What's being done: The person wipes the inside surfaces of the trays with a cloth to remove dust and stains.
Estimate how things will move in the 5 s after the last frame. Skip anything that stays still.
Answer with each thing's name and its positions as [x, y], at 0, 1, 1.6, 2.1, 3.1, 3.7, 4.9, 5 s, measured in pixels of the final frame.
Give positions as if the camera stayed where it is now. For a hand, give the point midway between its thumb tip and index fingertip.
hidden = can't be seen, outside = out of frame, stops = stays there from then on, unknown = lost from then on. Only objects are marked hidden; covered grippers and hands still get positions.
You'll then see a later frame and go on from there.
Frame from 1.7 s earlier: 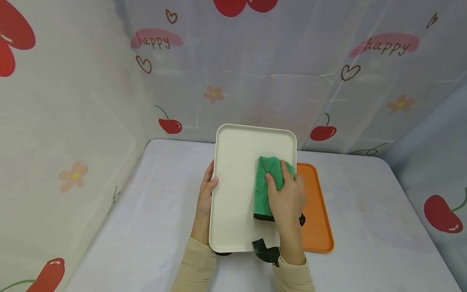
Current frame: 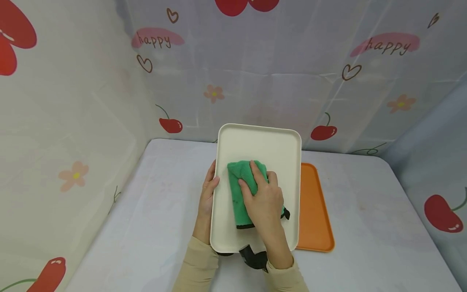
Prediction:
green cleaning cloth: [253, 194] [284, 193] [277, 193] [250, 198] [245, 199] [278, 196] [258, 200] [254, 201]
right hand: [248, 171] [286, 171] [277, 171] [245, 175] [239, 175] [278, 173] [253, 177] [249, 178]

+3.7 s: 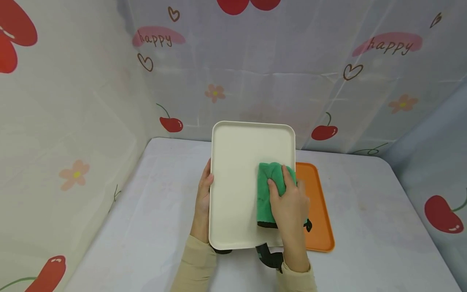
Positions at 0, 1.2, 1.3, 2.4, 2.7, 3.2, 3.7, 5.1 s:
green cleaning cloth: [279, 195] [258, 199] [255, 201] [244, 206] [255, 207] [284, 205] [283, 205] [239, 215]
right hand: [279, 173] [254, 177] [249, 177] [235, 184] [247, 184] [282, 183] [284, 183] [229, 193]

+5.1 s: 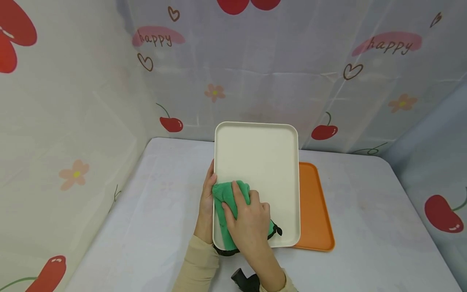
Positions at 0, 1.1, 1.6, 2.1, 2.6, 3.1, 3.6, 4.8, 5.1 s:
green cleaning cloth: [239, 215] [278, 215] [286, 215] [275, 218] [249, 222] [239, 225] [242, 226] [286, 225] [282, 226]
right hand: [229, 193] [272, 191] [284, 192] [271, 194] [241, 199] [226, 203] [230, 203] [280, 201] [278, 202]

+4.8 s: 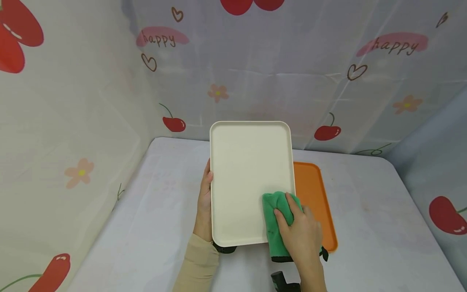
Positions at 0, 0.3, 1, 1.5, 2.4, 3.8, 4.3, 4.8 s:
green cleaning cloth: [289, 225] [285, 227] [260, 233] [240, 240] [236, 246] [290, 243] [299, 238] [311, 231]
right hand: [283, 202] [281, 203] [252, 209] [227, 216] [221, 225] [277, 223] [288, 218] [304, 208]

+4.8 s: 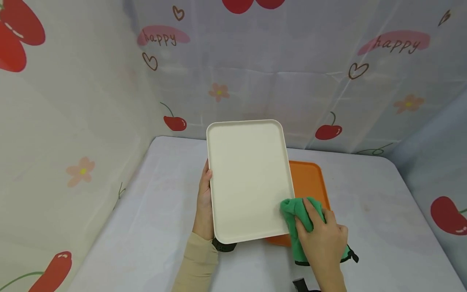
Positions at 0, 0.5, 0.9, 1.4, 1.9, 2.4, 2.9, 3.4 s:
cream white tray: [249, 180] [242, 180] [224, 184] [224, 187] [224, 190] stops
green cleaning cloth: [312, 230] [367, 224] [379, 222] [375, 226] [367, 228] stops
left hand: [213, 162] [208, 159] [193, 164] unknown
right hand: [305, 207] [367, 203] [380, 200] [376, 204] [368, 208] [365, 208] stops

